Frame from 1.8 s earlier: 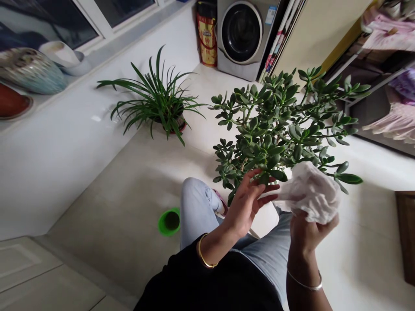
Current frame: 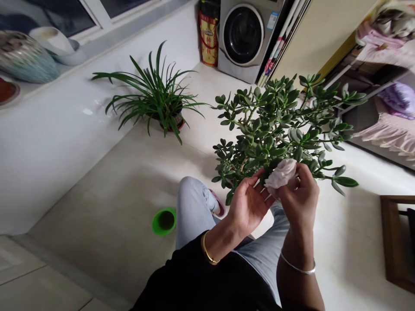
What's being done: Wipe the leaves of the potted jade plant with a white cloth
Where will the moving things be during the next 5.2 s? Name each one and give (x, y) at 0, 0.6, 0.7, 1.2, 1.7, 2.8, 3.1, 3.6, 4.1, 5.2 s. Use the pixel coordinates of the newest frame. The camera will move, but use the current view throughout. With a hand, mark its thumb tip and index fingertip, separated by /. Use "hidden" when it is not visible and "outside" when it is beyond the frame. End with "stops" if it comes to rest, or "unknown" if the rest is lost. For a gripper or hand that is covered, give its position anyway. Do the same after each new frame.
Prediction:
white cloth: (281, 175) (291, 164) (288, 164) (280, 164) (285, 160) (277, 160) (277, 160) (285, 154) (298, 151) (277, 164)
left hand: (256, 177)/(263, 170) (265, 171)/(274, 168) (266, 169)/(276, 169) (266, 166)/(280, 171) (262, 165)/(277, 169) (265, 163)/(277, 169) (262, 164)/(277, 168) (262, 165)/(274, 168) (261, 164)/(270, 165) (263, 159)/(274, 171)
right hand: (279, 181)/(281, 174) (283, 172)/(285, 159) (282, 173)/(282, 158) (287, 168)/(281, 160) (291, 169)/(284, 166) (282, 164)/(274, 153) (277, 163)/(275, 151) (279, 155)/(283, 152) (300, 146)/(299, 147) (273, 154)/(268, 164)

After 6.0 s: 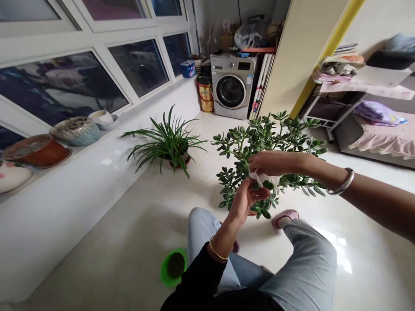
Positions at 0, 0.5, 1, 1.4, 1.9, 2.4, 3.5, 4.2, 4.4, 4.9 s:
white cloth: (263, 179) (264, 163) (267, 184) (269, 197) (260, 182) (263, 183) (266, 183) (263, 178) (265, 179) (270, 184)
left hand: (250, 175)/(260, 184) (251, 176)/(257, 182) (252, 178)/(255, 184) (250, 180)/(252, 185) (246, 181)/(249, 187) (246, 180)/(250, 187) (247, 180)/(252, 186) stops
right hand: (258, 173)/(255, 180) (261, 154)/(254, 157) unknown

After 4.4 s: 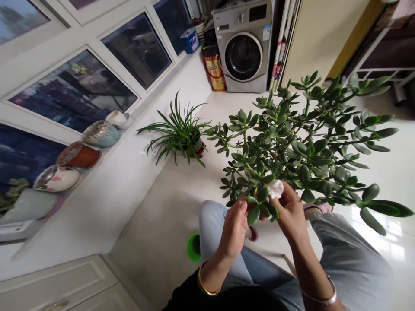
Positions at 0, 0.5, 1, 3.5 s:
white cloth: (275, 189) (284, 195) (281, 203) (171, 234)
left hand: (249, 200)/(260, 205) (246, 198)/(256, 203) (245, 200)/(249, 200) (177, 224)/(200, 212)
right hand: (265, 195)/(269, 194) (280, 200)/(275, 203) (276, 209)/(274, 212) (204, 247)/(211, 218)

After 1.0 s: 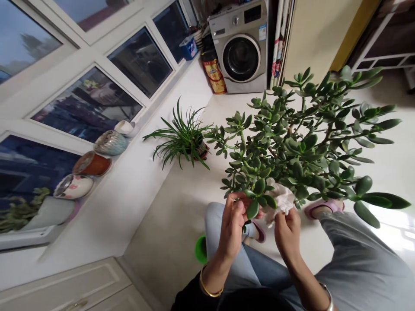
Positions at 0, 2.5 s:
white cloth: (281, 201) (173, 234)
left hand: (242, 200)/(247, 200) (177, 224)/(199, 213)
right hand: (275, 208)/(274, 211) (204, 246)/(210, 219)

